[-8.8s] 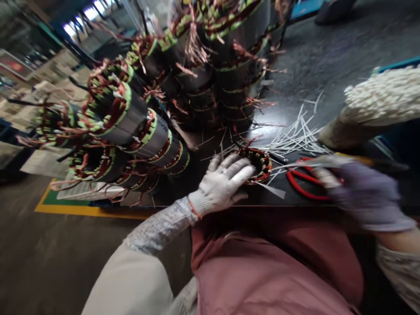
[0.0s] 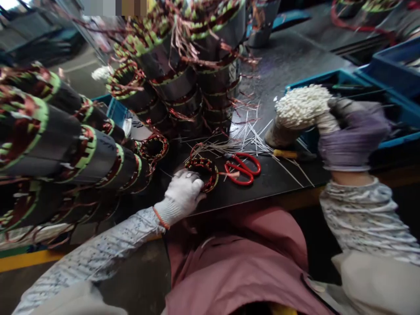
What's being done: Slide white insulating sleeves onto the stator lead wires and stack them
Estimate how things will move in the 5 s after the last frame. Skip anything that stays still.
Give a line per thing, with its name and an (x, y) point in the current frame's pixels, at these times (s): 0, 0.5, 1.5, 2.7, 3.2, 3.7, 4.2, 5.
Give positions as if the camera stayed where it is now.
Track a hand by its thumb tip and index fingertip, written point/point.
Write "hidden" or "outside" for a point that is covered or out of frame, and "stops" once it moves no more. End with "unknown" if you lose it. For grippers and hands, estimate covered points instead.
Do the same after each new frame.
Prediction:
copper-wound stator: (200, 176) (205, 173) (209, 168) stops
white insulating sleeve: hidden hidden (227, 205) (214, 193) (214, 193) (215, 190) stops
left hand: (200, 194)/(200, 188) (201, 193)/(205, 182) (212, 189)/(215, 172) (214, 184)/(221, 180) (215, 184)/(222, 179) stops
right hand: (313, 107)/(328, 100) (264, 185)/(256, 175) (251, 238)/(243, 232) (213, 194)/(216, 195) (217, 194)/(219, 195) (215, 190)/(217, 192) stops

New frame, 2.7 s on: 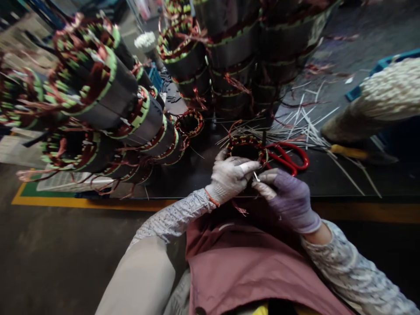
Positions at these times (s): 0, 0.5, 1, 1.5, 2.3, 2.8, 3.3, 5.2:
white insulating sleeve: (256, 177) (256, 177) (258, 174) (257, 174) (259, 174) (263, 175) hidden (320, 165)
left hand: (249, 170)/(259, 167) (251, 169)/(260, 166) (252, 170)/(259, 165) (251, 170)/(258, 166) (251, 168)/(259, 162) (247, 174)/(255, 154) (240, 176)/(252, 156) (246, 170)/(258, 160)
right hand: (252, 179)/(253, 181) (255, 179)/(256, 181) (255, 175)/(255, 178) (253, 174)/(254, 176) (257, 176)/(256, 178) (265, 182)/(268, 185) (295, 146)/(267, 133) unknown

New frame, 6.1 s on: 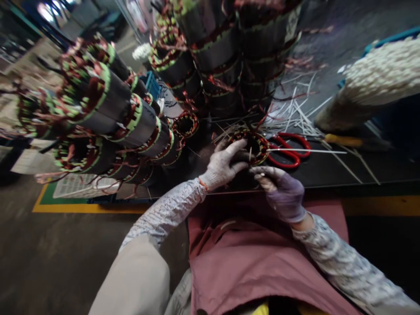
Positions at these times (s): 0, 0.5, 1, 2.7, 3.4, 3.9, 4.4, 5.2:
white insulating sleeve: (251, 157) (253, 168) (254, 168) hidden (306, 136) stops
white insulating sleeve: hidden hidden hidden (273, 168) (253, 155) (257, 167) (260, 162) (253, 168)
left hand: (246, 161)/(249, 142) (249, 161)/(257, 160) (249, 161)/(257, 160) (239, 170)/(249, 163) (248, 163)/(252, 143) (250, 162)/(258, 161) (248, 164)/(258, 162) (246, 156)/(256, 147)
right hand: (253, 174)/(251, 172) (249, 168)/(250, 172) (250, 168)/(251, 169) (295, 215)/(288, 209) (258, 180)/(256, 179) (255, 171)/(256, 174) (250, 164)/(256, 166) (252, 178)/(254, 187)

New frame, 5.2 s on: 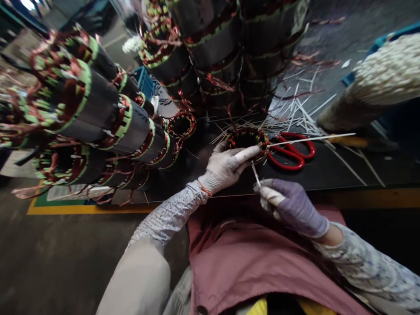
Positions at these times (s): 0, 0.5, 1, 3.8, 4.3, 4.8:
copper-wound stator: (247, 145) (248, 145) (247, 152) (174, 112) stops
copper-wound stator: (163, 54) (163, 54) (163, 54) (163, 54) (167, 42) (204, 60)
red-handled scissors: (289, 151) (289, 151) (289, 151) hidden (292, 166) hidden
white insulating sleeve: (256, 175) (264, 190) (268, 196) hidden hidden hidden
left hand: (248, 161)/(258, 152) (246, 164)/(255, 160) (243, 179)/(246, 156) (181, 114)/(182, 97) (179, 51)/(171, 34) (233, 99)/(204, 22)
right hand: (256, 188)/(257, 196) (256, 179)/(253, 181) (335, 145)/(330, 145) unknown

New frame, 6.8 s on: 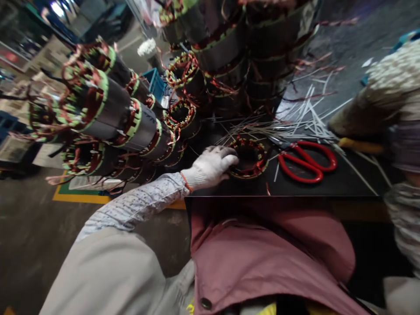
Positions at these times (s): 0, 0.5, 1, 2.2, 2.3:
copper-wound stator: (247, 157) (254, 155) stops
white insulating sleeve: hidden hidden (279, 185) (265, 191) (275, 191)
left hand: (228, 176)/(239, 163) (248, 175)/(256, 166) (255, 173)/(260, 161) (253, 172)/(259, 153) (252, 173)/(259, 153)

